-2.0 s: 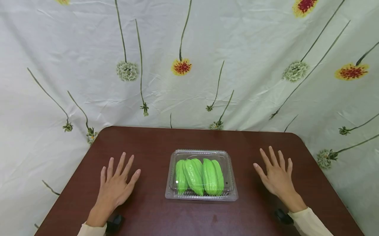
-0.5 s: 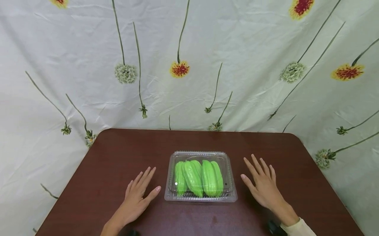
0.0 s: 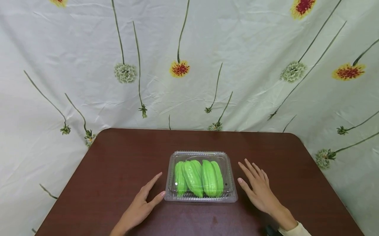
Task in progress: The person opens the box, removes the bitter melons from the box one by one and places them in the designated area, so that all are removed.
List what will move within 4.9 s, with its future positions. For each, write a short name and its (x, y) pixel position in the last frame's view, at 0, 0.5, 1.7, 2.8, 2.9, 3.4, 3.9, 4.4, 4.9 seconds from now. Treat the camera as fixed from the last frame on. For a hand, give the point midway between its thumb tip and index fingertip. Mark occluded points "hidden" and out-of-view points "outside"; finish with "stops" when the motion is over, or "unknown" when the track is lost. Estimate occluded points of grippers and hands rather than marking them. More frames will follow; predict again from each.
left hand: (157, 181) (159, 186) (167, 191) (167, 194) (167, 195) (166, 197) (167, 195) (164, 185) (164, 163)
right hand: (230, 170) (228, 176) (225, 185) stops

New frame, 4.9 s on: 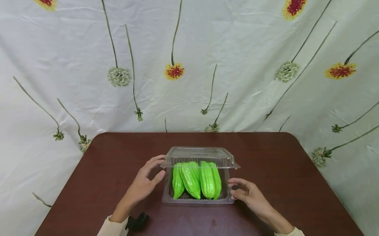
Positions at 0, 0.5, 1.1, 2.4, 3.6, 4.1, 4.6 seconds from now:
left hand: (160, 166) (161, 152) (159, 156) (162, 187) stops
right hand: (221, 185) (222, 186) (222, 188) (220, 176) (193, 183) (192, 185) (195, 181)

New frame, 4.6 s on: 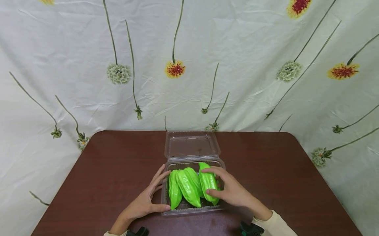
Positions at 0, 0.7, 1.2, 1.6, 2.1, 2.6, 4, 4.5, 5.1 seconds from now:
green bitter melon: (208, 182) (228, 157) (232, 152) stops
right hand: (195, 181) (217, 155) (222, 148) (221, 149) (222, 149) (225, 146) (189, 170) (176, 184) (176, 185)

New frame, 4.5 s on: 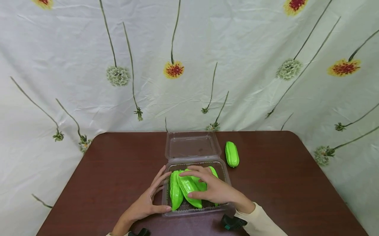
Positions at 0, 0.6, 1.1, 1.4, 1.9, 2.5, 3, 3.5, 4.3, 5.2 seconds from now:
green bitter melon: (189, 189) (190, 189) (189, 189) (188, 189) (191, 183) (201, 167) (222, 151) (233, 147) (242, 149) (245, 152)

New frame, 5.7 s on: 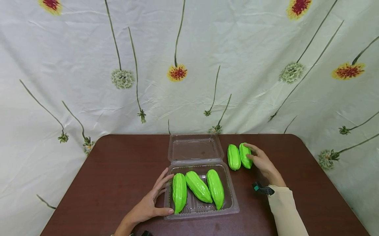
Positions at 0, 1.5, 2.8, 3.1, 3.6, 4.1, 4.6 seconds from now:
right hand: (237, 149) (235, 144) (200, 176) (199, 179) (199, 182) (198, 182) (197, 176)

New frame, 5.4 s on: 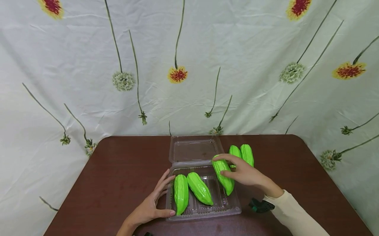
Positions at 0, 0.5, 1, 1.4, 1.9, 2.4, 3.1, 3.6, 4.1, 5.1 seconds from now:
green bitter melon: (224, 175) (236, 165) (250, 157) (259, 154) (260, 156) (257, 158) stops
right hand: (209, 166) (222, 156) (239, 146) (248, 143) (249, 146) (247, 147) (250, 147) (249, 143) (235, 144) (200, 170)

